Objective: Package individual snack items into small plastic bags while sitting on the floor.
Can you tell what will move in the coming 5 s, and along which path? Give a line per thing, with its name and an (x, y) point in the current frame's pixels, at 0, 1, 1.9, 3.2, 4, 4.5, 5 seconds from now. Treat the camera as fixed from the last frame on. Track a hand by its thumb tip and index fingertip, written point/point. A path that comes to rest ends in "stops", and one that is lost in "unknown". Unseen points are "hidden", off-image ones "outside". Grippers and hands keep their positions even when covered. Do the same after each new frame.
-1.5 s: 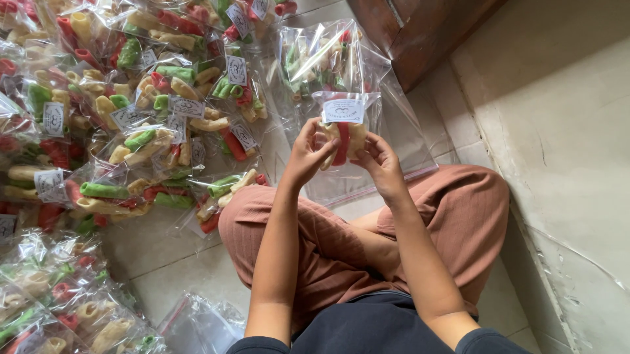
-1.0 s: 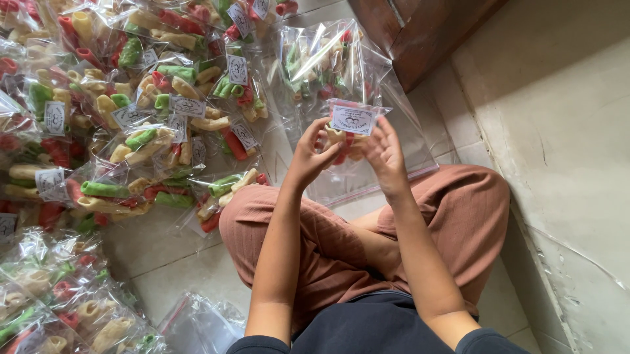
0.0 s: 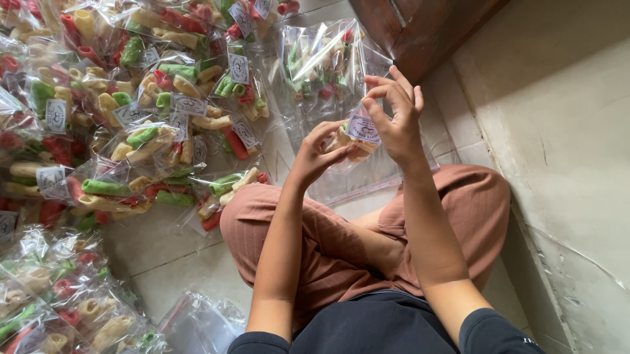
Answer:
snack packet with red, cream and green tubes: (354, 137) (335, 128) (344, 124) (316, 108) (332, 128) stops
left hand: (355, 150)/(351, 124) (338, 133)/(329, 121) (346, 144)/(336, 120) (326, 126)/(313, 114) (333, 132)/(321, 110) (335, 129)/(325, 111) (335, 135)/(324, 108)
right hand: (363, 99)/(365, 104) (348, 138)/(358, 107) (360, 125)/(361, 111) (329, 166)/(331, 124) (349, 146)/(349, 127) (351, 147)/(351, 129) (354, 148)/(353, 131)

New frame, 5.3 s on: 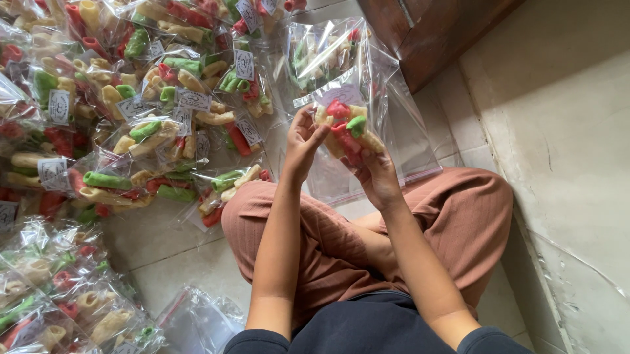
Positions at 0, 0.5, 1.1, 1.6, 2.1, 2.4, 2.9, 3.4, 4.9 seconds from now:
snack packet with red, cream and green tubes: (345, 128) (344, 128) (434, 115) (411, 223) (374, 165) (347, 142) (386, 94) (370, 59) (371, 44)
large clear plastic bag of snack packets: (356, 100) (356, 100) (356, 100) (375, 109) (369, 106) (360, 102) (357, 84) (349, 56) (356, 102)
left hand: (326, 127)/(318, 106) (337, 133)/(329, 107) (384, 191)/(366, 152) (382, 169)/(385, 166) (388, 167)/(388, 165) (392, 168)/(389, 168) (401, 164)/(397, 170) (404, 149)/(399, 161) (370, 207)/(371, 187)
right hand: (364, 148)/(363, 130) (363, 150)/(367, 131) (437, 147)/(470, 113) (433, 235)/(419, 208) (369, 182)/(378, 164) (374, 166)/(381, 151) (388, 106)/(396, 86) (370, 68)/(379, 47) (373, 144)/(386, 117)

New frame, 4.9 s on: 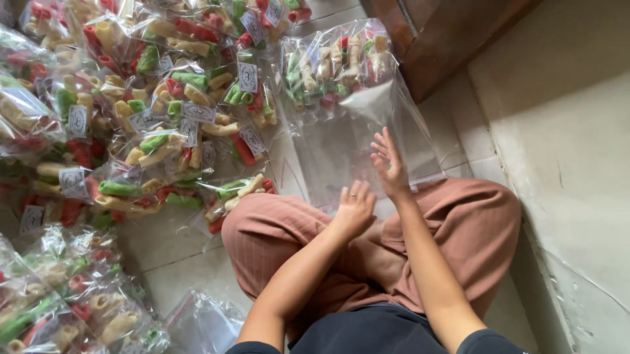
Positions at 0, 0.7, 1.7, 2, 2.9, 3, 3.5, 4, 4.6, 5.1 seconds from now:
left hand: (372, 218)/(372, 197) (358, 209)/(353, 168) (367, 223)/(352, 169) (368, 220)/(354, 168) (361, 194)/(357, 173) (373, 216)/(356, 173) (247, 117)/(244, 102) (215, 135)/(205, 132) (225, 129)/(221, 127) (224, 126)/(230, 127)
right hand: (373, 156)/(386, 128) (342, 128)/(340, 107) (329, 108)/(330, 93) (327, 114)/(327, 102) (358, 179)/(353, 174) (363, 176)/(358, 171) (364, 180)/(359, 172) stops

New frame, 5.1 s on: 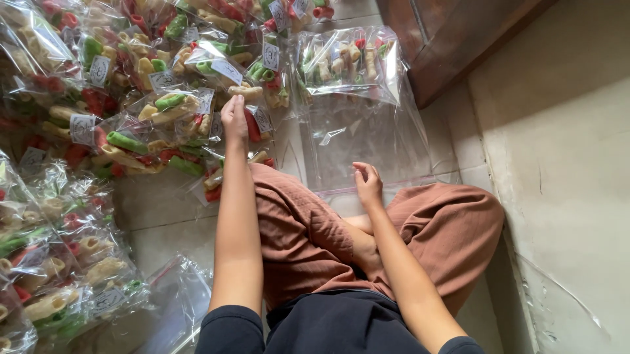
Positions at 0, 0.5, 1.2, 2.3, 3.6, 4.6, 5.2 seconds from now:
snack packet with cream and green tubes: (228, 79) (286, 84) (380, 133) (355, 152) (353, 167) (374, 155) (364, 158)
left hand: (240, 97)/(245, 99) (304, 120)/(306, 104) (354, 151)/(351, 133) (360, 156)/(354, 141) (352, 147)/(347, 131) (337, 138)/(338, 126) (346, 141)/(348, 132)
right hand: (358, 172)/(354, 163) (344, 190)/(337, 190) (386, 163)/(372, 158) (346, 178)/(360, 152) (351, 187)/(359, 156) (372, 180)/(386, 148) (361, 181)/(374, 148)

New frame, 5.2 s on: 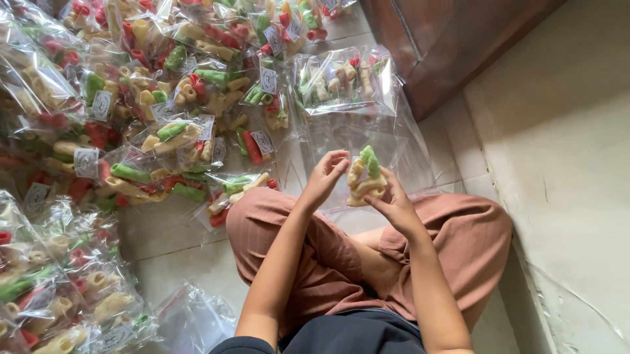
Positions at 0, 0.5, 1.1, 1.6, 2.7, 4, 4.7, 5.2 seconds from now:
snack packet with cream and green tubes: (366, 177) (365, 169) (361, 141) (356, 133) (357, 125) (331, 138) stops
left hand: (347, 160)/(348, 151) (362, 178)/(359, 163) (358, 168)/(352, 156) (357, 166)/(348, 147) (351, 162)/(343, 146) (328, 145)/(323, 147) (319, 142)/(317, 140) (325, 142)/(322, 141)
right hand: (365, 199)/(375, 165) (362, 195)/(379, 157) (374, 176)/(381, 154) (370, 171)/(374, 152) (373, 170)/(376, 157) (371, 158)/(377, 153) (377, 149)/(377, 142) (383, 143)/(376, 146)

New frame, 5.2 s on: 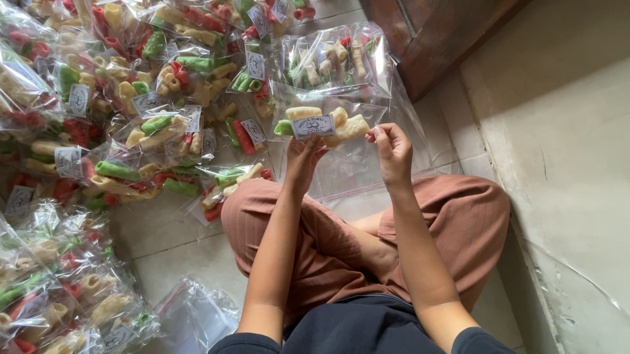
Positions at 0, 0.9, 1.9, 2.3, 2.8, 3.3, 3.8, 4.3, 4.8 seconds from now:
snack packet with cream and green tubes: (322, 124) (325, 128) (354, 136) (356, 142) (357, 146) (360, 150) (364, 153) (366, 154) (368, 144)
left hand: (316, 130)/(312, 128) (321, 131)/(315, 131) (323, 134)/(321, 118) (316, 129)/(318, 126) (316, 131)/(319, 133) (321, 133)/(321, 131) (326, 137)/(328, 137) (328, 140)/(332, 147) (324, 138)/(326, 140)
right hand: (377, 127)/(370, 131) (384, 126)/(383, 127) (383, 141)/(398, 113) (385, 148)/(398, 118) (387, 153)/(398, 124) (392, 155)/(401, 129) (397, 156)/(407, 130) (400, 156)/(410, 131) (452, 150)/(429, 130)

